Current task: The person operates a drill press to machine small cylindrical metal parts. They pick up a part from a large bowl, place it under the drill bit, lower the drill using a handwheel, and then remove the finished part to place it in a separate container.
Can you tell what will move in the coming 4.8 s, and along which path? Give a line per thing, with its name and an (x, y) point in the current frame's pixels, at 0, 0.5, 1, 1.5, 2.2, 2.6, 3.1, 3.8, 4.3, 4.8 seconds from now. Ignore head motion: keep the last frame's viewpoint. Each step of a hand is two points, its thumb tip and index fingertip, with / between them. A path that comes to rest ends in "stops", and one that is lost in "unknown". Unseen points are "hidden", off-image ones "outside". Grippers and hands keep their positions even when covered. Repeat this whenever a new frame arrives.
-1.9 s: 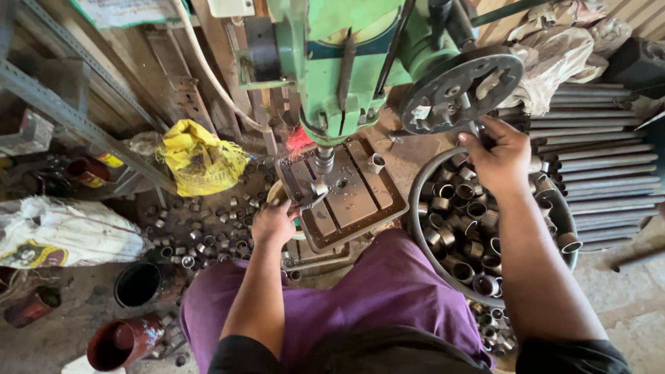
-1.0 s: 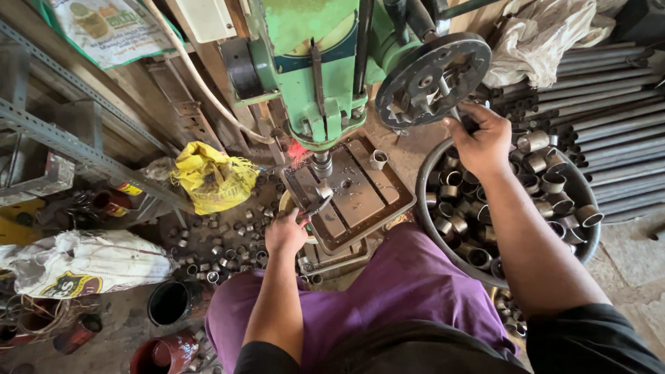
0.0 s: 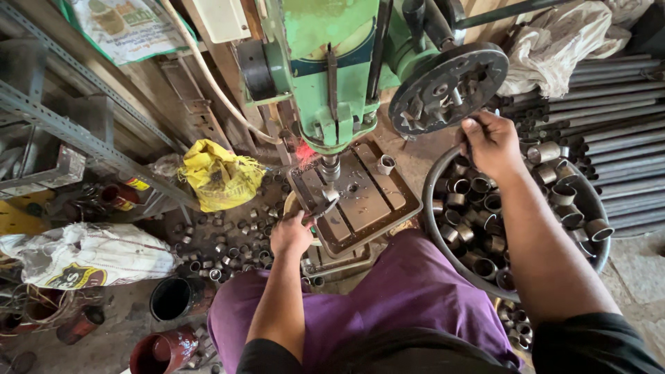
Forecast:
black drill press handwheel with feed levers: (448, 89) (447, 88) (446, 89) (451, 90) (448, 87) (446, 85) (445, 88) (448, 105) (443, 91) (452, 89)
metal pliers: (316, 214) (317, 213) (317, 213) (319, 216) (320, 214) (319, 213) (318, 213) (316, 212) (309, 215) (265, 235)
short steel pipe sleeve: (330, 194) (331, 192) (330, 193) (331, 196) (333, 195) (332, 195) (332, 195) (329, 194) (320, 196) (283, 210)
left hand: (312, 221)/(306, 216) (313, 220)/(306, 217) (313, 220)/(305, 216) (313, 223)/(305, 214) (314, 222)/(307, 217) (312, 222)/(306, 217) (313, 222)/(306, 216) (308, 227)/(306, 215) (302, 233)/(292, 224) (262, 258)/(257, 250)
right hand: (463, 120)/(459, 129) (467, 116)/(461, 134) (465, 118)/(456, 132) (466, 97)/(455, 104) (503, 35)/(479, 15) (474, 120)/(484, 121) (466, 122)/(467, 120) (532, 118)/(589, 61) (537, 164)/(578, 133) (471, 210)/(494, 197)

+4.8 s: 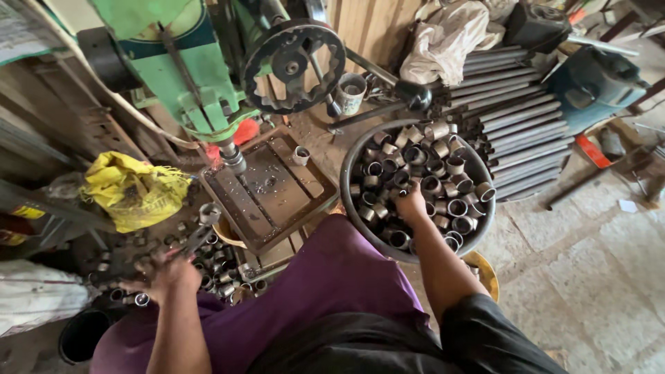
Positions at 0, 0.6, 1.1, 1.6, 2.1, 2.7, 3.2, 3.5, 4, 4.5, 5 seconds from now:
black drill press handwheel with feed levers: (293, 68) (293, 68) (293, 68) (293, 68) (301, 77) (319, 75) (326, 75) (324, 74) (319, 72) (323, 74) (325, 73)
metal pliers: (191, 243) (269, 225) (286, 225) (250, 218) (247, 215) (245, 213) (246, 212) (250, 211) (244, 211) stops
short steel pipe sleeve: (403, 191) (346, 199) (307, 208) (261, 198) (258, 195) stops
left hand: (190, 266)/(184, 260) (258, 250)/(265, 242) (264, 247)/(277, 237) (240, 230)/(230, 221) (237, 226)/(233, 214) (237, 226)/(232, 213) (237, 224)/(231, 213) (243, 224)/(232, 217) stops
right hand: (390, 191)/(409, 177) (350, 191)/(350, 177) (310, 204)/(313, 186) (364, 141)/(353, 150) (410, 95)/(398, 78) (384, 128)/(381, 101) (373, 124)/(375, 119) (370, 123)/(371, 117) (364, 121)/(367, 113) stops

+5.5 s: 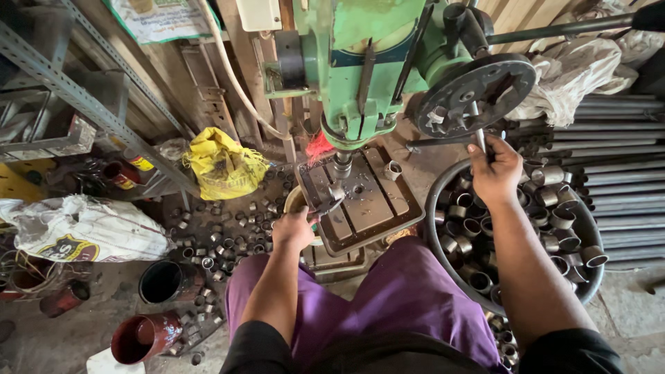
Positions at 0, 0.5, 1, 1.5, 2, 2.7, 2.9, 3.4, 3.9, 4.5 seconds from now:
black drill press handwheel with feed levers: (475, 97) (484, 97) (486, 100) (477, 101) (474, 105) (474, 98) (470, 96) (481, 104) (489, 98) (489, 98)
metal pliers: (323, 210) (324, 209) (323, 211) (322, 211) (322, 212) (322, 210) (322, 210) (320, 211) (298, 218) (262, 228)
short steel pipe sleeve: (337, 191) (337, 192) (335, 195) (335, 195) (335, 196) (336, 194) (335, 193) (332, 192) (313, 199) hidden
left hand: (315, 220)/(308, 213) (314, 220)/(306, 215) (315, 222)/(311, 211) (316, 219)/(311, 210) (311, 225)/(308, 211) (312, 220)/(310, 213) (315, 224)/(309, 211) (312, 232)/(305, 214) (285, 232)/(284, 225) (262, 250)/(260, 230)
right hand: (471, 146)/(473, 138) (471, 149)/(469, 147) (519, 57)/(494, 49) (490, 45)/outside (487, 140)/(490, 129) (476, 137)/(475, 129) (455, 135)/(467, 127) (528, 161)/(642, 120) (524, 193)/(534, 181) (503, 209)/(515, 203)

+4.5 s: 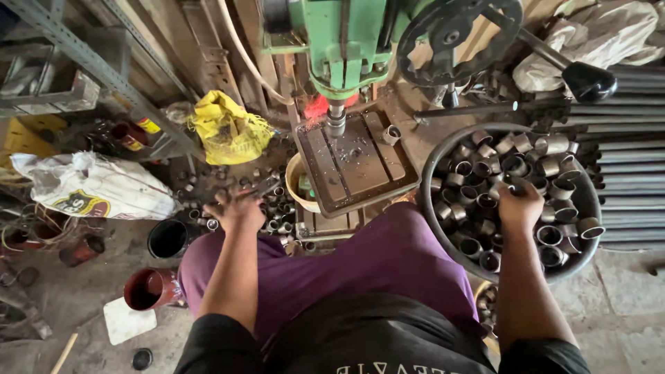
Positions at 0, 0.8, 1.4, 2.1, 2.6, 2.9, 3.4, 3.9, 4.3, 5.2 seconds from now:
metal pliers: (257, 192) (366, 200) (361, 205) (322, 182) (317, 177) stops
short steel pipe sleeve: (499, 190) (406, 180) (387, 182) (338, 166) (332, 163) stops
left hand: (256, 213)/(255, 194) (333, 219)/(345, 213) (347, 234)/(345, 223) (314, 190)/(307, 184) (308, 187)/(301, 176) stops
right hand: (497, 181)/(510, 176) (424, 174)/(403, 173) (403, 190)/(378, 178) (476, 156)/(478, 143) (561, 103)/(569, 90) (490, 122)/(492, 114) (496, 121)/(500, 120) (477, 115)/(481, 112) (475, 114)/(476, 119) (472, 113)/(470, 116)

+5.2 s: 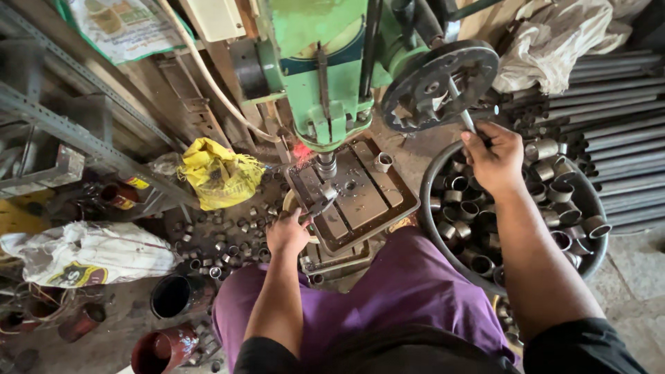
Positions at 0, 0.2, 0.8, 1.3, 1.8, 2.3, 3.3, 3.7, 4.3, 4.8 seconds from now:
black drill press handwheel with feed levers: (439, 86) (444, 87) (451, 86) (459, 92) (454, 97) (448, 91) (443, 88) stops
metal pliers: (315, 211) (315, 211) (315, 209) (318, 211) (316, 213) (317, 211) (316, 212) (310, 209) (277, 215) (247, 244)
short steel pipe sleeve: (329, 192) (330, 193) (328, 192) (329, 195) (329, 197) (330, 196) (329, 194) (322, 189) (285, 191) hidden
left hand: (310, 220)/(300, 212) (310, 219)/(301, 214) (308, 220)/(300, 211) (307, 226)/(301, 215) (307, 226)/(301, 218) (307, 224)/(299, 212) (308, 232)/(299, 216) (304, 231)/(295, 219) (275, 235)/(263, 226) (252, 257)/(230, 244)
right hand: (464, 134)/(462, 137) (466, 135)/(462, 135) (474, 132)/(463, 131) (480, 36)/(443, 41) (464, 8)/(455, 16) (478, 136)/(470, 129) (534, 136)/(565, 101) (527, 160)/(650, 121) (475, 211)/(477, 203) (463, 203)/(467, 198)

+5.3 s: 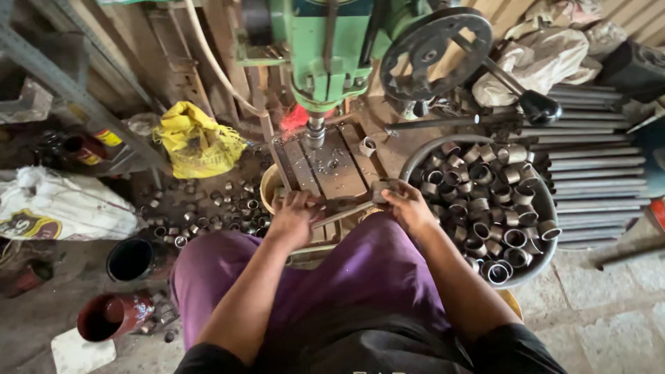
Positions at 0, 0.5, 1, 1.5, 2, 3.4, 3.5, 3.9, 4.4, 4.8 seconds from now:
black drill press handwheel with feed levers: (436, 55) (436, 55) (436, 55) (436, 55) (437, 68) (442, 73) stops
metal pliers: (341, 204) (335, 208) (339, 211) (306, 195) (298, 188) stops
short steel pipe sleeve: (381, 191) (370, 199) (364, 202) (320, 178) (311, 172) stops
left hand: (309, 219)/(325, 213) (305, 220)/(314, 217) (308, 222)/(323, 217) (299, 205)/(290, 196) (292, 196)/(285, 189) stops
right hand: (384, 192)/(381, 180) (375, 199)/(372, 176) (363, 198)/(363, 189) (472, 153)/(453, 157) (497, 112)/(498, 86) (447, 127)/(448, 123) (447, 127)/(448, 122) (445, 125)/(447, 117) stops

